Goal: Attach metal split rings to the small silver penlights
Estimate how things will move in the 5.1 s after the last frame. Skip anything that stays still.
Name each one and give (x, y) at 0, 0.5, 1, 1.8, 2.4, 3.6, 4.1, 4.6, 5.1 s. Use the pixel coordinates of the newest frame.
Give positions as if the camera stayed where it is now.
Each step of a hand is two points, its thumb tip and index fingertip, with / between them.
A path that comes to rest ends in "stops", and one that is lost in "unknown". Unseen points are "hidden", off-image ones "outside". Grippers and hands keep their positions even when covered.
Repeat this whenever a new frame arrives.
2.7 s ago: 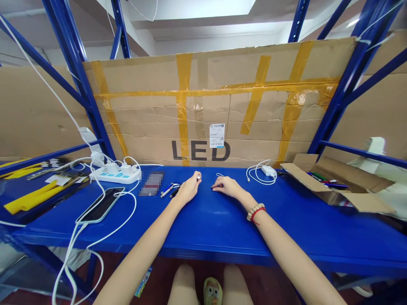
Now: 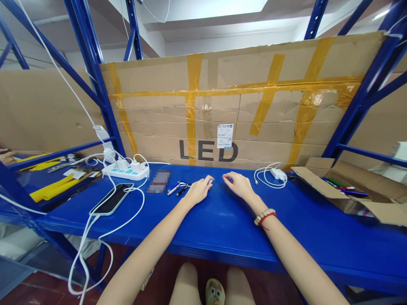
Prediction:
metal split ring: hidden hidden hidden hidden hidden hidden hidden (223, 187) (216, 178)
right hand: (225, 178)/(222, 179) (228, 183)/(227, 181) (229, 185)/(228, 183) (235, 177)/(232, 177) (229, 185)/(230, 185) (225, 186)/(226, 185) (223, 186)/(225, 186) (224, 186)/(225, 186) (218, 176)/(217, 177)

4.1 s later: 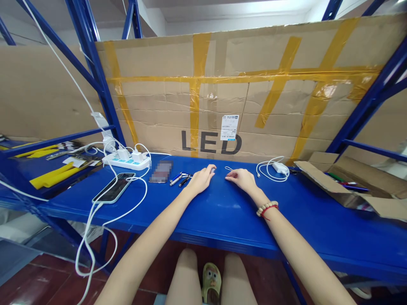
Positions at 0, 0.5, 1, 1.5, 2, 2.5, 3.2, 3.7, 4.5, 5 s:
small silver penlight: (212, 170) (212, 173) (213, 174) (217, 173) (218, 174) (218, 174) (219, 173) (218, 177) (218, 174) (218, 173)
metal split ring: hidden (226, 178) (219, 170) (220, 172) (221, 172) (221, 172) (221, 172) (222, 177) hidden hidden
left hand: (213, 173)/(216, 169) (215, 177)/(215, 172) (216, 176)/(216, 173) (216, 176)/(219, 173) (218, 176)/(220, 174) (217, 176)/(220, 174) (218, 176)/(220, 174) (218, 179)/(221, 178) (218, 176)/(222, 174) (218, 175)/(222, 171)
right hand: (226, 177)/(227, 178) (226, 177)/(227, 178) (221, 168)/(220, 169) (221, 170)/(221, 171) (222, 172)/(221, 172) (222, 171)/(222, 172) (222, 171)/(222, 172) (221, 176)/(223, 177) (219, 174)/(225, 178) (219, 173)/(224, 177)

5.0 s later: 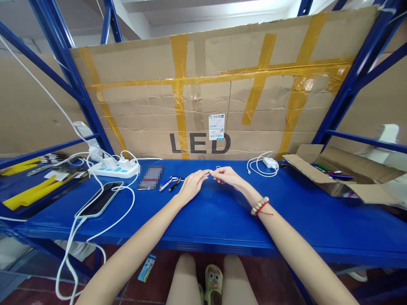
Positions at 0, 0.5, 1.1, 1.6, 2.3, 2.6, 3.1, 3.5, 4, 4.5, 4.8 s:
left hand: (206, 176)/(211, 172) (205, 174)/(210, 170) (208, 177)/(214, 176) (209, 180)/(212, 181) (209, 178)/(215, 176) (210, 175)/(214, 175) (212, 180)/(216, 182) (210, 179)/(213, 179) (210, 178)/(213, 175) (211, 180)/(215, 175) (208, 176)/(212, 175)

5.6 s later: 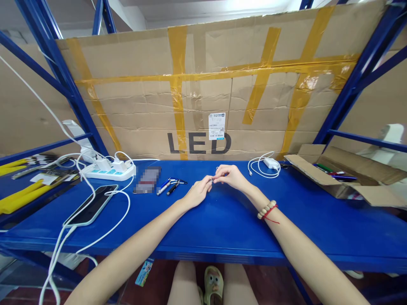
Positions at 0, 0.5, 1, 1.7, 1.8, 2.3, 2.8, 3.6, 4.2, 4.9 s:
metal split ring: (213, 179) (215, 181) (214, 181) (213, 176) (213, 175) (223, 180) (224, 180) hidden hidden hidden
metal split ring: hidden hidden hidden hidden hidden hidden (229, 180) (214, 174) (217, 181) (214, 184)
right hand: (212, 181)/(214, 180) (213, 185)/(216, 183) (212, 184)/(215, 183) (210, 178)/(217, 181) (211, 175)/(215, 177) (222, 178)/(225, 180) (231, 176)/(230, 176) (215, 174)/(215, 174) (216, 182)/(217, 181) (213, 186)/(216, 189)

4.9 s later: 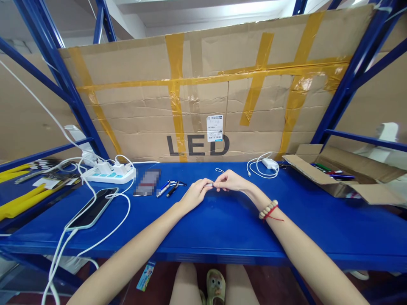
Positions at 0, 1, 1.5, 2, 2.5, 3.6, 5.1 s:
metal split ring: (213, 185) (213, 180) (212, 178) (213, 175) (215, 180) (212, 175) (210, 183)
left hand: (211, 186)/(215, 186) (211, 184)/(215, 184) (210, 179)/(213, 177) (211, 180)/(214, 178) (213, 184)/(216, 179) (212, 178)/(214, 181) (212, 186)/(212, 186)
right hand: (211, 187)/(215, 190) (206, 176)/(215, 186) (211, 177)/(214, 185) (214, 175)/(214, 176) (214, 181)/(215, 182) (211, 178)/(212, 174) (209, 184)/(215, 186)

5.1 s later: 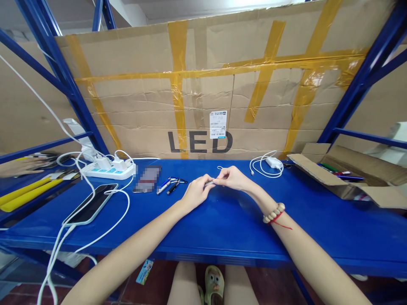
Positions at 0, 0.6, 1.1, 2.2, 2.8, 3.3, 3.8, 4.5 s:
left hand: (214, 184)/(213, 185) (214, 184)/(214, 184) (216, 186)/(215, 187) (213, 179)/(216, 184) (213, 182)/(215, 186) (212, 183)/(214, 184) (212, 179)/(214, 175) (212, 176)/(215, 177)
right hand: (211, 182)/(217, 184) (213, 183)/(217, 185) (216, 187)/(221, 186) (214, 178)/(214, 177) (213, 179)/(215, 180) (212, 179)/(215, 181) (210, 175)/(215, 179) (210, 173)/(216, 178)

